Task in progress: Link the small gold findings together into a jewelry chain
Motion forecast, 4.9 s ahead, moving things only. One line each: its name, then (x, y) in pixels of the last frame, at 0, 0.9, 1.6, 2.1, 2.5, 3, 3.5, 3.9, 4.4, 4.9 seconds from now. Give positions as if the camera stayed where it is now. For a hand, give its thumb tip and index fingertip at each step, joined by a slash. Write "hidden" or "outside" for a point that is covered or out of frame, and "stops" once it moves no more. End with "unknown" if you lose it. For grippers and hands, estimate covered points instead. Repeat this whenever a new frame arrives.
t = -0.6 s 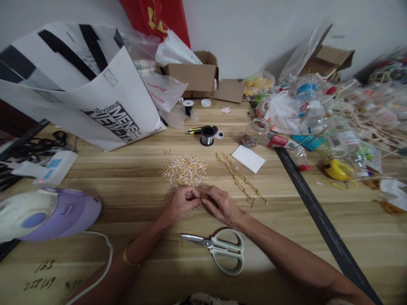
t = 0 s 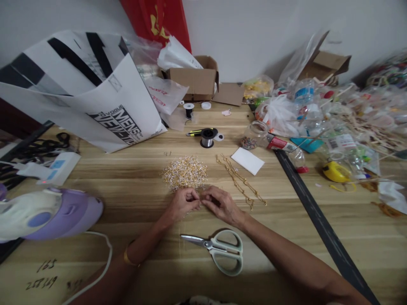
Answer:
right hand: (204, 203)/(201, 200) (205, 200)/(203, 204) (208, 197)/(203, 197) stops

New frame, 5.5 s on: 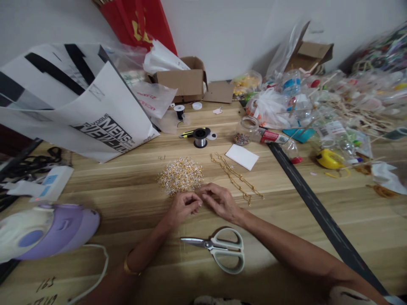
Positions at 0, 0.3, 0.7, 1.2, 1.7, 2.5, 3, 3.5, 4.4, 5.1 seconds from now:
left hand: (205, 203)/(201, 206) (202, 200)/(199, 203) (201, 198)/(199, 202) (200, 199)/(199, 199) (199, 197)/(198, 197) (199, 197)/(197, 198) (199, 196)/(198, 198) (200, 201)/(200, 201) (201, 197)/(199, 203) (201, 197)/(200, 202)

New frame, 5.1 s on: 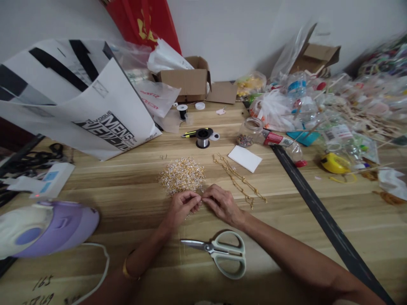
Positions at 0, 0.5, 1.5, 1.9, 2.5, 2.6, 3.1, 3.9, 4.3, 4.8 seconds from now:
small beaded gold chain piece: (193, 209) (193, 209) (196, 207) (198, 205) stops
left hand: (203, 198)/(201, 204) (202, 201)/(200, 201) (201, 202)/(199, 202) (201, 200)/(200, 202) (202, 200)/(199, 202) (202, 200)/(199, 202) (202, 200)/(200, 202) (202, 200)/(201, 201) (200, 193)/(198, 198) (198, 192)/(195, 197)

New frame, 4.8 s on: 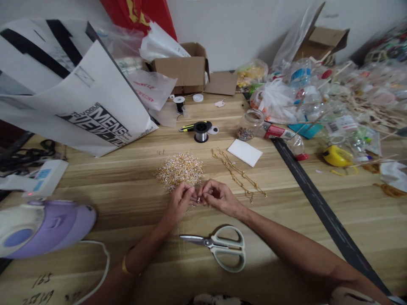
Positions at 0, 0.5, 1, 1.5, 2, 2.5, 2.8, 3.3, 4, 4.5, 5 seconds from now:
left hand: (197, 188)/(193, 193) (193, 186)/(190, 192) (194, 186)/(194, 191) (197, 190)/(196, 195) (200, 195)/(201, 198) (200, 195)/(200, 199) (199, 195)/(199, 200) (199, 195)/(199, 197) (199, 198)/(200, 202) (200, 199)/(200, 201) (201, 194)/(199, 196)
right hand: (203, 196)/(206, 197) (203, 196)/(206, 197) (203, 194)/(206, 195) (205, 193)/(207, 196) (202, 203)/(197, 201) (202, 206)/(199, 203) (202, 206)/(198, 201) (203, 202)/(199, 199) (204, 200)/(202, 202) (203, 200)/(201, 202) (202, 199)/(202, 197)

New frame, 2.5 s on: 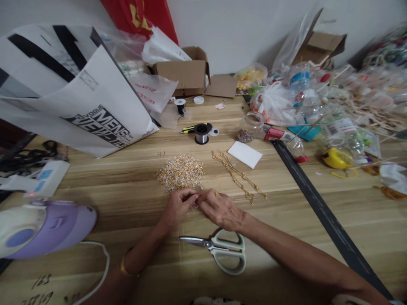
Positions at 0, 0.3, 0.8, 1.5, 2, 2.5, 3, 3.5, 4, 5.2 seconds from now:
right hand: (203, 207)/(199, 204) (202, 207)/(198, 203) (204, 203)/(199, 200) (204, 201)/(203, 203) (204, 202)/(201, 203) (202, 201)/(202, 198) (203, 198)/(203, 198) stops

